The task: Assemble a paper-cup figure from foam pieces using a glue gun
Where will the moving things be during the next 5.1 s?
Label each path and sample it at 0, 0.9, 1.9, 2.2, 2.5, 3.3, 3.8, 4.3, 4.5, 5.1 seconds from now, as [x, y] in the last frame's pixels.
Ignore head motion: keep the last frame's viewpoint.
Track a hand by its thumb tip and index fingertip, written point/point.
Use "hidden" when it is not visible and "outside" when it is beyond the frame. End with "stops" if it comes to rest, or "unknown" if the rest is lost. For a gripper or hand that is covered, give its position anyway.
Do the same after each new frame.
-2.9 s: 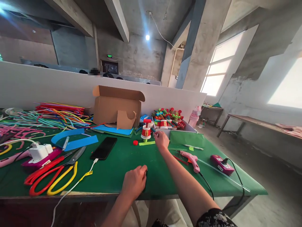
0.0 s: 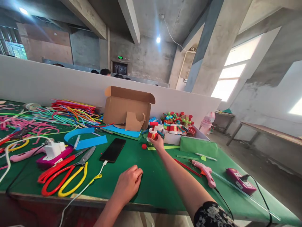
dark green strip: [185, 157] [185, 157] [185, 157] [185, 157] [185, 157] [188, 148] [155, 155] [149, 146] [145, 141] [145, 147]
red strip: [188, 168] [188, 168] [188, 168] [188, 168] [188, 168] [188, 168] [188, 168] [188, 168] [188, 168] [169, 166]
left hand: [138, 173]/[141, 178] [138, 173]/[142, 177] [139, 169]/[138, 176] [140, 173]/[139, 176] [141, 174]/[140, 178] [140, 174]/[139, 177] [165, 141]/[165, 144] [157, 147]/[156, 149] [153, 139]/[153, 143] [156, 145]/[154, 147]
right hand: [149, 138]/[152, 135] [149, 143]/[151, 138] [164, 173]/[167, 182] [165, 176]/[164, 178] [206, 165]/[201, 166] [192, 147]/[192, 145] [164, 165]/[162, 164] [174, 157]/[172, 160] [160, 146]/[157, 148] [155, 159]/[157, 158]

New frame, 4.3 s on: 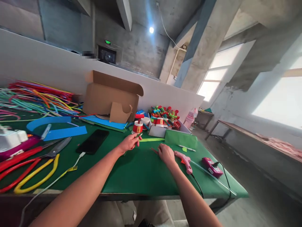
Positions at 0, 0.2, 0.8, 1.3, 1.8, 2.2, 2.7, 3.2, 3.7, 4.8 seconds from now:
dark green strip: [134, 137] [130, 132] [130, 138] [131, 137] [122, 135] [132, 136] [132, 136] [127, 137] [125, 137] [130, 137]
red strip: [156, 152] [156, 152] [160, 157] [166, 158] [154, 140] [169, 164] [163, 160] [158, 145] [157, 137] [164, 141]
left hand: [142, 138]/[141, 139] [138, 129]/[139, 134] [141, 136]/[139, 138] [143, 141]/[138, 141] [135, 129]/[129, 132] [144, 142]/[137, 143] [144, 142]/[138, 141] [141, 136]/[134, 137] [137, 132]/[130, 134] [143, 141]/[137, 141]
right hand: [159, 148]/[156, 151] [145, 137]/[142, 139] [140, 149]/[142, 149] [140, 141]/[140, 145] [146, 139]/[147, 143] [141, 143]/[138, 147] [137, 143]/[139, 146] [140, 144]/[141, 147] [152, 135]/[152, 137] [148, 137]/[148, 140]

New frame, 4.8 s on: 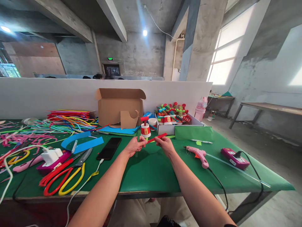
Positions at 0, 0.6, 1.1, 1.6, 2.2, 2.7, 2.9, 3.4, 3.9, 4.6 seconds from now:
dark green strip: [138, 139] [140, 139] [141, 140] [138, 155] [137, 158] [137, 156] stops
red strip: [157, 138] [159, 141] [156, 147] [157, 151] [157, 152] [159, 154] stops
left hand: [150, 142]/[145, 143] [152, 145]/[144, 145] [146, 133]/[146, 139] [152, 144]/[149, 153] [151, 148]/[147, 157] [151, 145]/[147, 153] [151, 146]/[148, 153] [153, 147]/[149, 153] [153, 146]/[150, 151] [152, 145]/[149, 149]
right hand: [154, 137]/[156, 139] [148, 142]/[148, 144] [150, 137]/[150, 142] [150, 141]/[151, 145] [149, 143]/[151, 146] [149, 143]/[153, 145] stops

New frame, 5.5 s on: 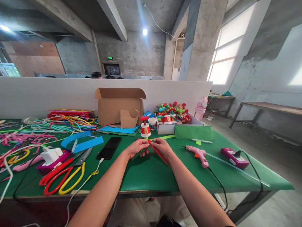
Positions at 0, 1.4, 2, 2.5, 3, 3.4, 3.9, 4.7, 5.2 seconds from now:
dark green strip: [138, 154] [149, 142] [145, 143] [149, 139] [147, 138] [150, 141] [153, 140] [150, 143] [148, 140]
red strip: [159, 153] [160, 149] [160, 153] [162, 152] [170, 144] hidden hidden hidden [170, 147]
left hand: [152, 144]/[150, 147] [151, 148]/[147, 143] [147, 142]/[144, 144] [147, 143]/[146, 141] [147, 142]/[146, 140] [149, 144]/[148, 142] [149, 139]/[146, 140] [152, 143]/[149, 144] [149, 141]/[146, 137]
right hand: [149, 142]/[154, 144] [153, 137]/[158, 141] [147, 143]/[150, 142] [151, 141]/[152, 141] [163, 134]/[164, 132] [151, 140]/[154, 141] [158, 135]/[162, 137] [152, 141]/[154, 139] [145, 146]/[150, 141]

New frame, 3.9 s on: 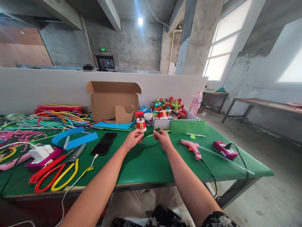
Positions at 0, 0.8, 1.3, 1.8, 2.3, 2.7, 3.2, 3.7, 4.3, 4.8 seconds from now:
dark green strip: [149, 135] [146, 137] [143, 135] [144, 136] [144, 138] [143, 136] [143, 134] stops
left hand: [145, 134]/[142, 135] [148, 138]/[145, 139] [145, 135]/[141, 132] [144, 135]/[142, 131] [144, 137]/[144, 133] [143, 137]/[142, 134] [141, 134]/[140, 131] [140, 132]/[138, 130] [138, 128]/[135, 130] [135, 126]/[132, 129]
right hand: [154, 130]/[157, 132] [147, 135]/[149, 134] [141, 141]/[145, 136] [141, 140]/[145, 137] [144, 136]/[145, 138] [142, 139]/[145, 137] [145, 135]/[146, 137] [145, 135]/[147, 137] [145, 136]/[147, 137] [147, 134]/[149, 137]

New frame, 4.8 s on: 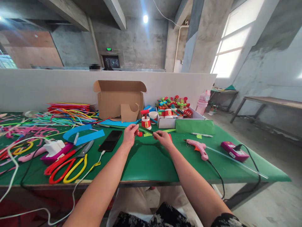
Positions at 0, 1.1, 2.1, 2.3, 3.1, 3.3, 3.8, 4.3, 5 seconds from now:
dark green strip: [147, 131] [152, 136] [153, 136] [153, 137] [153, 137] [153, 136] [152, 136] [153, 132] [152, 156]
left hand: [140, 124]/[137, 127] [145, 128]/[142, 131] [146, 131]/[148, 129] [146, 133]/[148, 133] [146, 133]/[148, 134] [146, 134]/[148, 131] [146, 134]/[147, 130] [145, 132]/[146, 130] [129, 159]/[140, 151]
right hand: [152, 133]/[154, 136] [154, 133]/[152, 136] [151, 137]/[153, 139] [152, 137]/[153, 138] [152, 135]/[154, 137] [151, 134]/[153, 137] [152, 138]/[154, 138] [161, 126]/[161, 133] [142, 183]/[141, 159]

